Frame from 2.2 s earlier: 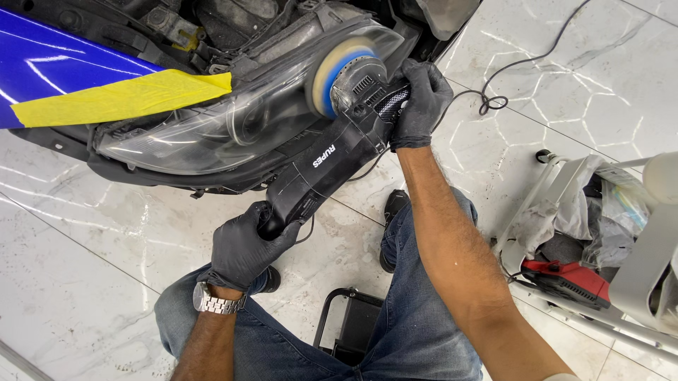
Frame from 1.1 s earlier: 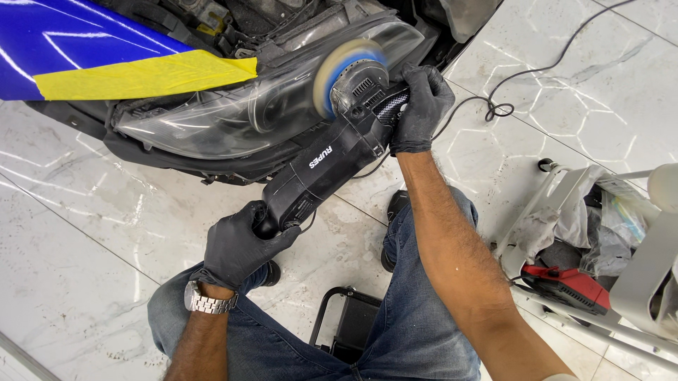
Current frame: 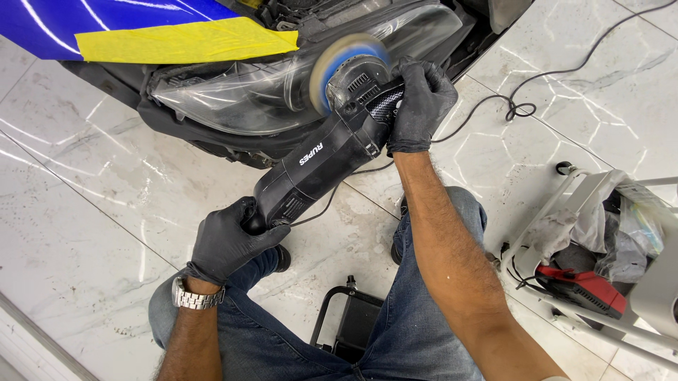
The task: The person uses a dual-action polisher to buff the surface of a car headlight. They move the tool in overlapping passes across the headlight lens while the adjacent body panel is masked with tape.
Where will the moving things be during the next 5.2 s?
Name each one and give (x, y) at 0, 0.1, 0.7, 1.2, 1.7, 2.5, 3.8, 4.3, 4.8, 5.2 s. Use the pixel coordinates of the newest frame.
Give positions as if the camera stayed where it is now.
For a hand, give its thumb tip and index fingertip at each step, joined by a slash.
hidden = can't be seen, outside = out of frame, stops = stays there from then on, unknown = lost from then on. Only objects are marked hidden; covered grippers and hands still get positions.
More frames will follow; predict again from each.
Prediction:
black Rupes dual-action polisher: (327, 143) (323, 144) (310, 150) (326, 144) (344, 136) (345, 135) (400, 107) (412, 102) (422, 104) (412, 115)
left hand: (285, 228)/(253, 225) (282, 229)/(251, 227) (270, 235)/(238, 229) (281, 230)/(246, 223) (297, 220)/(261, 213) (296, 224)/(260, 219) (343, 205)/(302, 195) (355, 195)/(313, 180) (361, 188)/(322, 163) (351, 190)/(315, 165)
right hand: (406, 61)/(406, 82) (403, 63)/(398, 79) (389, 73)/(385, 86) (407, 73)/(401, 83) (427, 66)/(425, 81) (427, 61)/(421, 76) (485, 27)/(476, 43) (495, 31)/(487, 38) (515, 36)/(494, 47) (519, 56)/(489, 67)

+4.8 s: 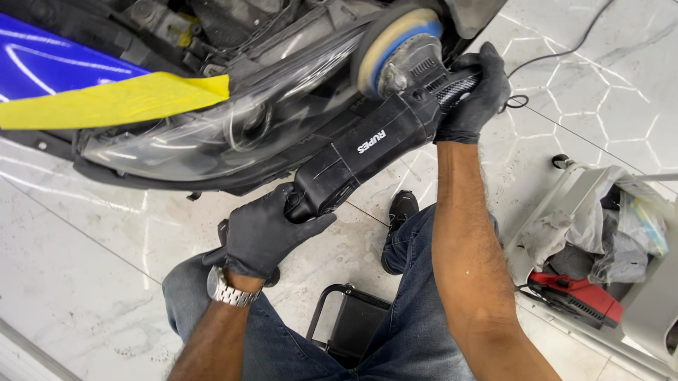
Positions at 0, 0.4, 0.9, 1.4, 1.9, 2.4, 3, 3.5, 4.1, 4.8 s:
black Rupes dual-action polisher: (388, 129) (379, 140) (380, 138) (372, 145) (363, 152) (357, 156) (348, 163) (339, 167) (335, 168) (329, 173)
left hand: (330, 221)/(287, 195) (322, 220)/(282, 196) (325, 216)/(285, 191) (317, 219)/(279, 197) (309, 225)/(273, 202) (303, 228)/(267, 203) (293, 234)/(257, 212) (286, 239)/(253, 217) (278, 244)/(245, 221) (270, 246)/(241, 225)
right hand: (486, 48)/(464, 60) (493, 69)/(461, 82) (486, 61)/(462, 78) (477, 71)/(453, 89) (470, 83)/(442, 95) (463, 89)/(442, 103) (453, 99)/(429, 110) (442, 105)/(417, 117) (447, 105)/(421, 117) (440, 107)/(412, 118)

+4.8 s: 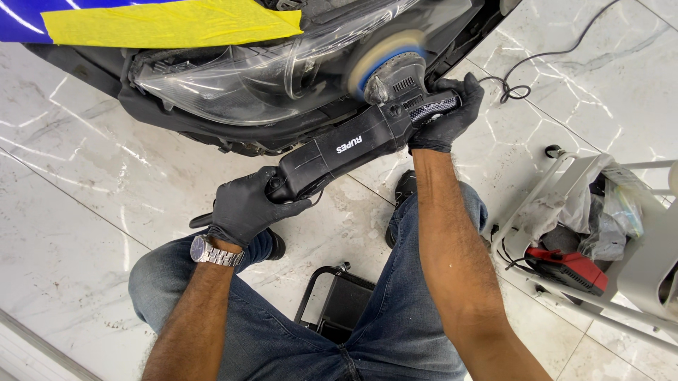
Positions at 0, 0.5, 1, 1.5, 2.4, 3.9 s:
black Rupes dual-action polisher: (367, 134) (361, 138) (350, 143) (342, 147) (334, 150) (323, 153)
left hand: (305, 203)/(276, 181) (296, 206)/(270, 184) (286, 209)/(258, 186) (276, 212)/(251, 188) (269, 217)/(245, 191) (259, 220)/(232, 197)
right hand: (475, 78)/(447, 88) (469, 83)/(442, 93) (460, 92)/(433, 102) (451, 98)/(425, 105) (445, 97)/(418, 106) (436, 96)/(415, 108)

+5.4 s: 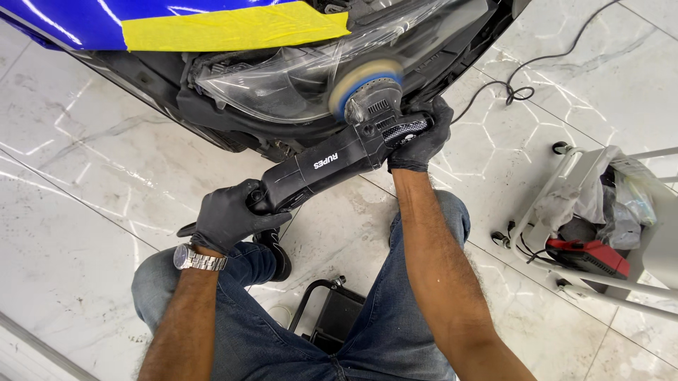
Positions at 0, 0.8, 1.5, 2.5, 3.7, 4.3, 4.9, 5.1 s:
black Rupes dual-action polisher: (344, 150) (331, 159) (322, 162) (306, 165) (287, 167) (278, 166) (303, 157) (314, 152)
left hand: (285, 218)/(260, 193) (271, 221)/(247, 198) (261, 225)/(237, 199) (244, 226)/(221, 198) (224, 226)/(206, 196) (221, 230)/(202, 203) (244, 224)/(221, 199) (254, 220)/(231, 195)
right hand: (445, 102)/(424, 114) (437, 110)/(418, 121) (429, 112)/(411, 127) (411, 121)/(391, 131) (397, 124)/(376, 135) (387, 117)/(371, 132) (410, 104)/(391, 117) (419, 99)/(402, 112)

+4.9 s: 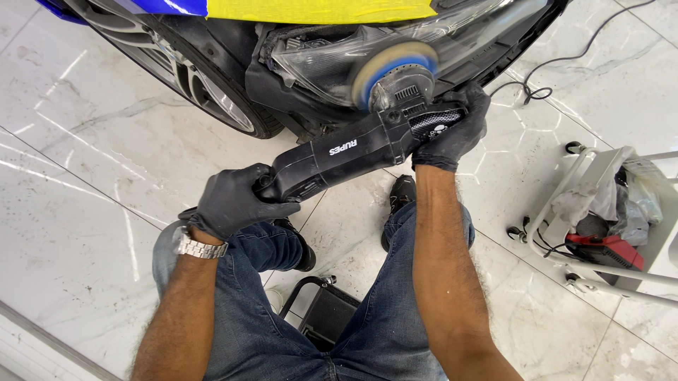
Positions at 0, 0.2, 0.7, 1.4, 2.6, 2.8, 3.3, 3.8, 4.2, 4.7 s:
black Rupes dual-action polisher: (362, 140) (375, 135) (371, 137) (371, 134) (351, 136) (347, 137) (334, 140) (327, 140) stops
left hand: (296, 207)/(271, 181) (307, 203)/(283, 177) (304, 204)/(279, 178) (306, 212)/(283, 191) (287, 215)/(265, 202) (282, 215)/(260, 201) (266, 218)/(248, 203) (259, 215)/(237, 205) (257, 214)/(232, 203) (252, 209)/(226, 199)
right hand: (479, 89)/(457, 102) (488, 84)/(468, 98) (483, 91)/(460, 98) (474, 67)/(458, 80) (455, 71)/(445, 80) (449, 75)/(437, 84) (439, 74)/(435, 81) (430, 82)/(421, 90) stops

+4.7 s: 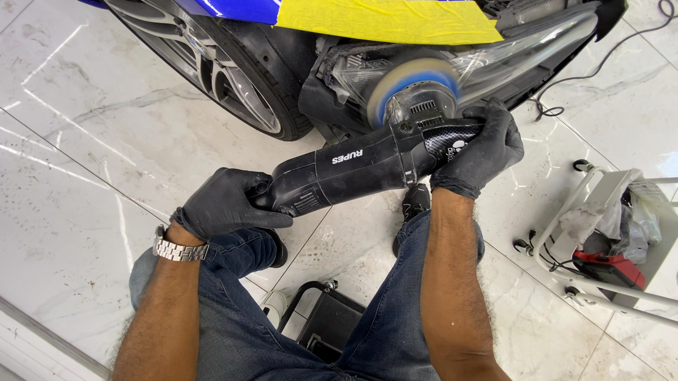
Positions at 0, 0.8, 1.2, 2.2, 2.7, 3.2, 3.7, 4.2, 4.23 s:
black Rupes dual-action polisher: (369, 153) (363, 151) (361, 148) (339, 146) (338, 145) (349, 147) (351, 146) (341, 147) (341, 148)
left hand: (290, 220)/(263, 208) (280, 215)/(253, 205) (276, 212)/(248, 202) (261, 216)/(234, 209) (262, 214)/(235, 206) (267, 209)/(240, 200) (268, 206)/(243, 198) (261, 210)/(236, 202) (262, 210)/(236, 202)
right hand: (488, 104)/(474, 116) (490, 86)/(477, 108) (490, 82)/(475, 104) (466, 73)/(448, 95) (465, 74)/(444, 96) (472, 82)/(455, 102) (476, 81)/(457, 101) (463, 80)/(444, 100) (465, 81)/(445, 101)

